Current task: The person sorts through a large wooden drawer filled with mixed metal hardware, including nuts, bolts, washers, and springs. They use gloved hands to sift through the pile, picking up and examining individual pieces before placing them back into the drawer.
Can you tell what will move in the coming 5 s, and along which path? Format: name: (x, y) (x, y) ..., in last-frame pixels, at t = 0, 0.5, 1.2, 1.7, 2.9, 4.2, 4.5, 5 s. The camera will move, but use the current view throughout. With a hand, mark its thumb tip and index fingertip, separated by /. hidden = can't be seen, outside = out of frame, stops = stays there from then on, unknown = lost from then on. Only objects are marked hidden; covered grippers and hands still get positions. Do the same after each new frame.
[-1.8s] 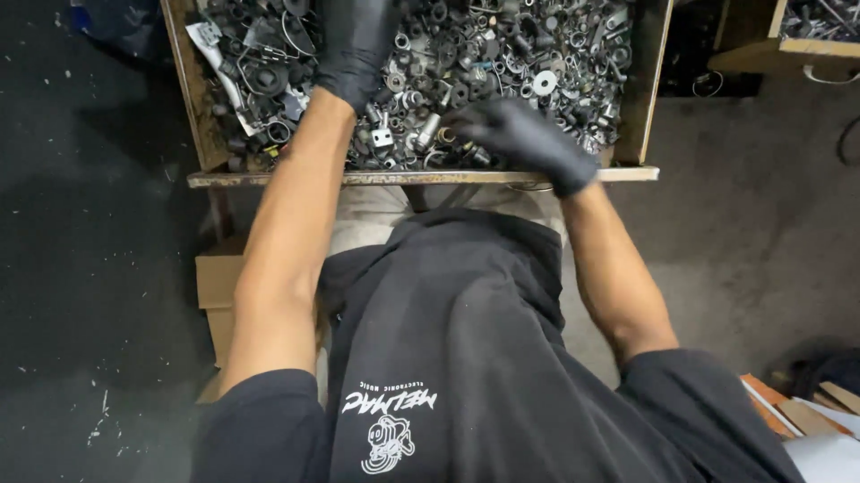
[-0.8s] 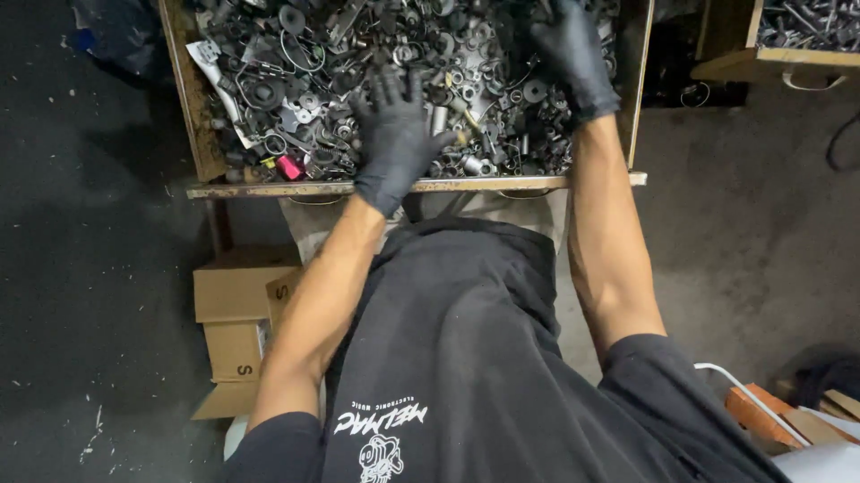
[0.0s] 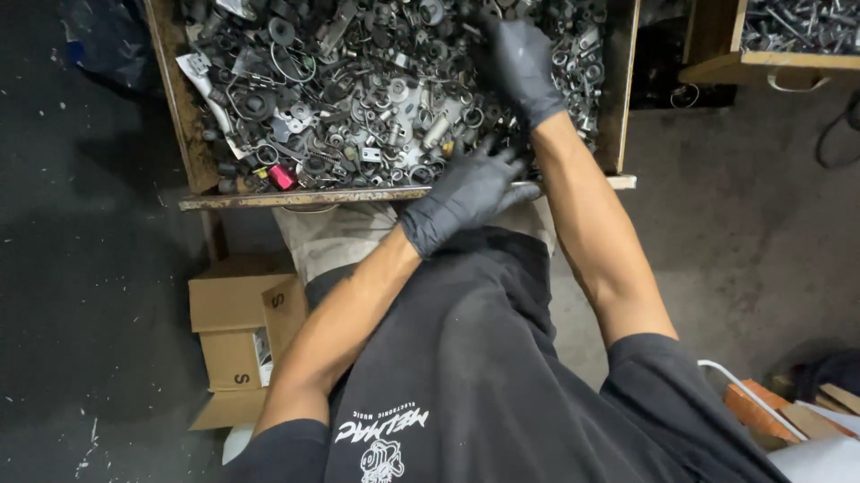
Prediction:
long metal bolts: (476, 31) (520, 11) (586, 5) outside (436, 107) (501, 109) (514, 95) (520, 108)
left hand: (540, 190)/(521, 171) (432, 119)/(393, 88) (483, 43)/outside (567, 152)/(559, 95) (407, 145)/(398, 127) (464, 105)/(447, 78) (495, 92)/(501, 53) (375, 62)/(375, 55)
right hand: (485, 44)/(473, 12) (506, 7)/(507, 19) outside outside (391, 119)/(414, 140) (501, 83)/(487, 60) (517, 96)/(521, 72) (529, 73)/(528, 98)

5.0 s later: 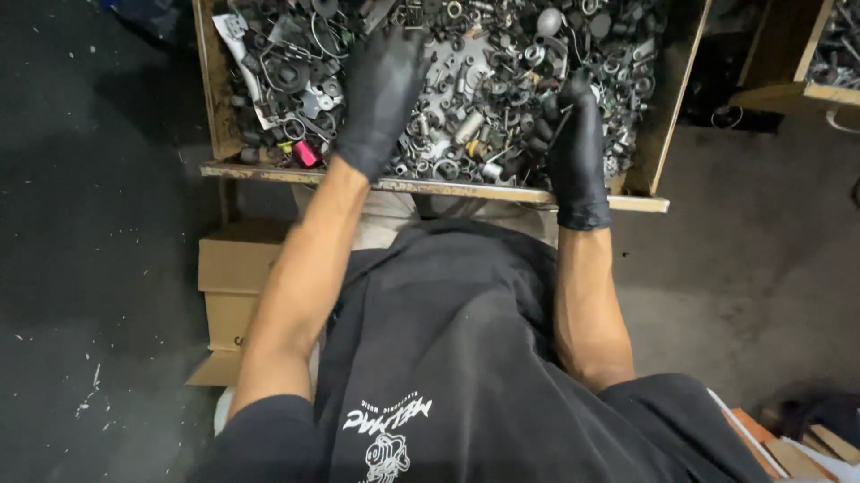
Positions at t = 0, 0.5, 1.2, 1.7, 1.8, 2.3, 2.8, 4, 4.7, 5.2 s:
long metal bolts: (559, 118) (541, 121) (507, 110) (506, 104) (501, 103) (526, 116) (532, 110) (517, 108) (525, 100) (566, 96)
left hand: (416, 49)/(416, 42) (407, 57)/(406, 52) (413, 70)/(430, 78) (432, 55)/(439, 62) (458, 47)/(456, 47) (422, 81)/(426, 58) (458, 117)/(461, 89) (396, 28)/outside (472, 144)/(432, 103) (479, 152)/(489, 119)
right hand: (575, 83)/(569, 109) (552, 87)/(526, 86) (531, 63)/(504, 74) (531, 61)/(500, 67) (532, 57)/(493, 62) (566, 57)/(534, 73) (577, 55)/(544, 74) (549, 54)/(528, 68) (544, 48)/(525, 65) (611, 49)/(584, 63)

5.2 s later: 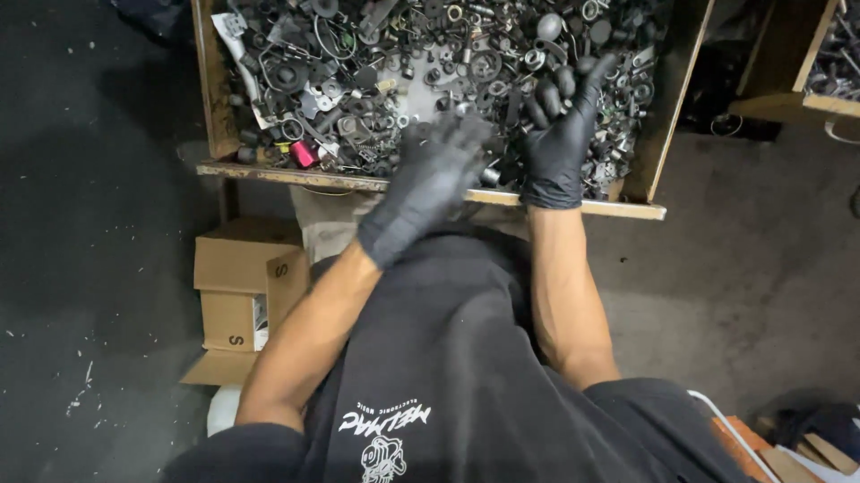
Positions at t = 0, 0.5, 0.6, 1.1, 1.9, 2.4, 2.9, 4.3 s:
long metal bolts: (563, 105) (549, 98) (548, 100) (540, 99) (525, 103) (507, 105) (510, 105) (588, 130)
small metal nut: hidden hidden hidden hidden (442, 87) (468, 102) (467, 116) (556, 133)
left hand: (476, 159)/(487, 126) (393, 62)/(401, 59) (389, 62)/(382, 53) (412, 49)/(411, 60) (443, 105)/(444, 77) (457, 112)/(466, 91) (457, 126)/(468, 109) (549, 142)/(545, 127)
right hand: (608, 59)/(581, 72) (588, 54)/(560, 70) (585, 54)/(558, 70) (570, 53)/(542, 71) (549, 55)/(519, 72) (540, 55)/(497, 65) (540, 57)/(500, 65) (632, 94)/(591, 100)

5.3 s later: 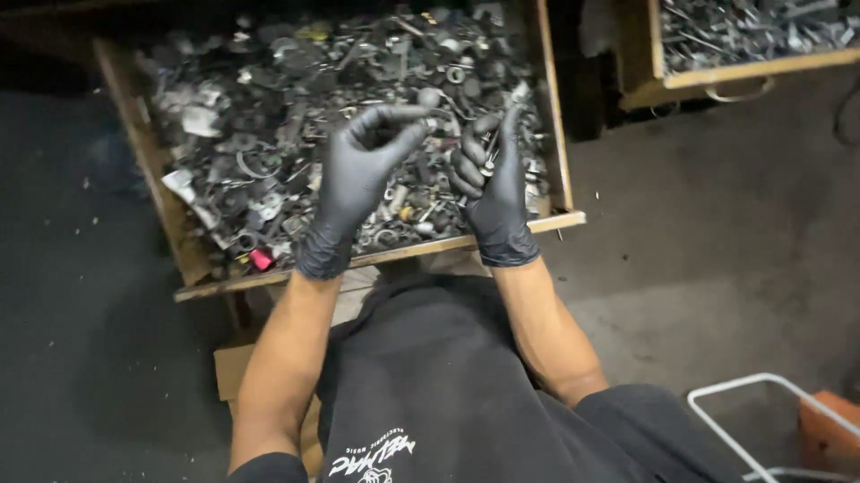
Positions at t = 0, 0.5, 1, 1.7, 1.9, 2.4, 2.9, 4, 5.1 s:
long metal bolts: (492, 150) (366, 129) (390, 137) (436, 152) (441, 155) (426, 163) (405, 165) (398, 184) (442, 159)
right hand: (514, 108)/(478, 125) (375, 82)/(351, 109) (405, 93)/(373, 118) (443, 103)/(417, 125) (448, 112)/(425, 134) (419, 127)/(403, 130) (384, 142)/(369, 141) (401, 128)/(358, 133) (447, 116)/(437, 143)

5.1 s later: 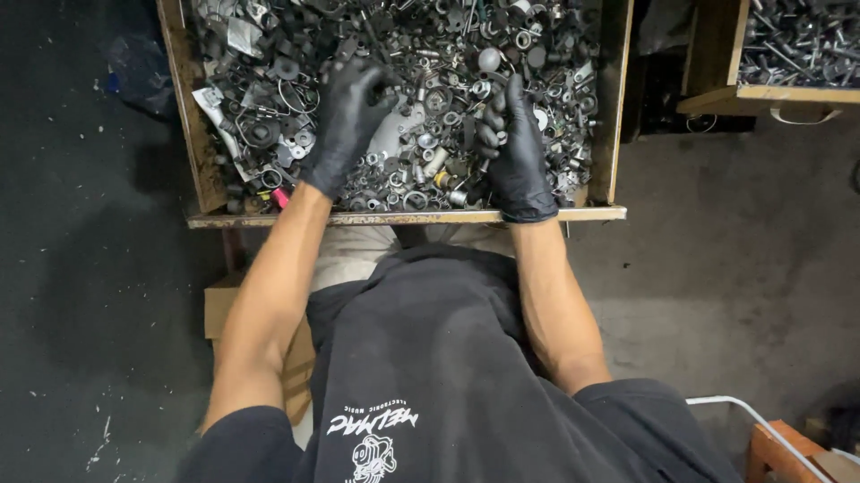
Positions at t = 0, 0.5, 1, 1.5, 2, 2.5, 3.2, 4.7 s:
long metal bolts: (501, 123) (494, 129) (493, 136) (495, 134) (474, 139) (467, 138) (463, 133) (465, 126)
small metal nut: hidden hidden hidden hidden (407, 101) (408, 89) (429, 81) hidden
left hand: (401, 97)/(400, 83) (398, 88)/(403, 83) (393, 89)/(403, 96) (388, 81)/(387, 71) (402, 104)/(399, 95) (409, 91)/(412, 79) (427, 91)/(423, 80) (460, 143)/(440, 97)
right hand: (518, 77)/(501, 105) (506, 78)/(485, 97) (503, 85)/(485, 104) (506, 84)/(487, 103) (490, 86)/(460, 97) (487, 89)/(469, 108) (480, 82)/(449, 95) (481, 83)/(463, 105)

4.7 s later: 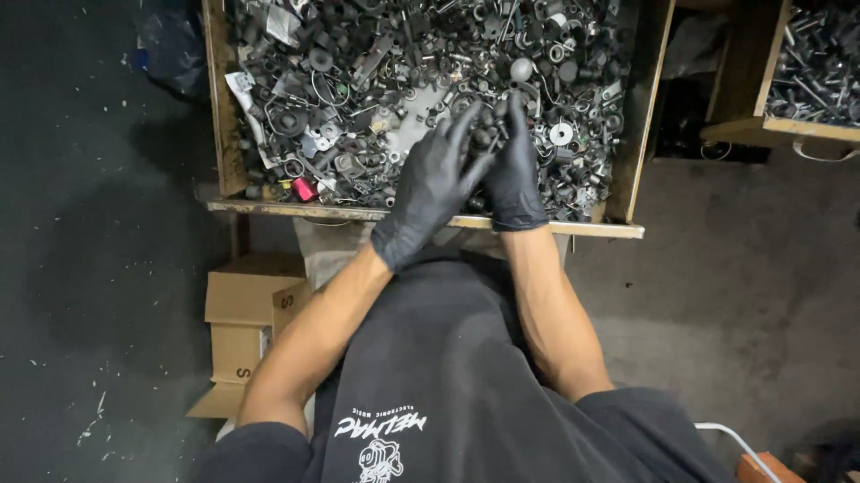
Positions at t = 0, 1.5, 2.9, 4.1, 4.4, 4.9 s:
long metal bolts: (494, 134) (558, 149) (504, 159) (496, 151) (492, 150) (482, 147)
small dark nut: hidden hidden (408, 104) (480, 127) (472, 134) (470, 137)
left hand: (488, 150)/(474, 104) (391, 85)/(401, 83) (409, 109)/(408, 104) (479, 136)/(481, 129) (471, 144)/(471, 132) (466, 140)/(462, 147)
right hand: (515, 93)/(495, 113) (584, 108)/(558, 137) (512, 119)/(491, 148) (477, 135)/(474, 128) (471, 137)/(467, 132) (465, 151)/(476, 139)

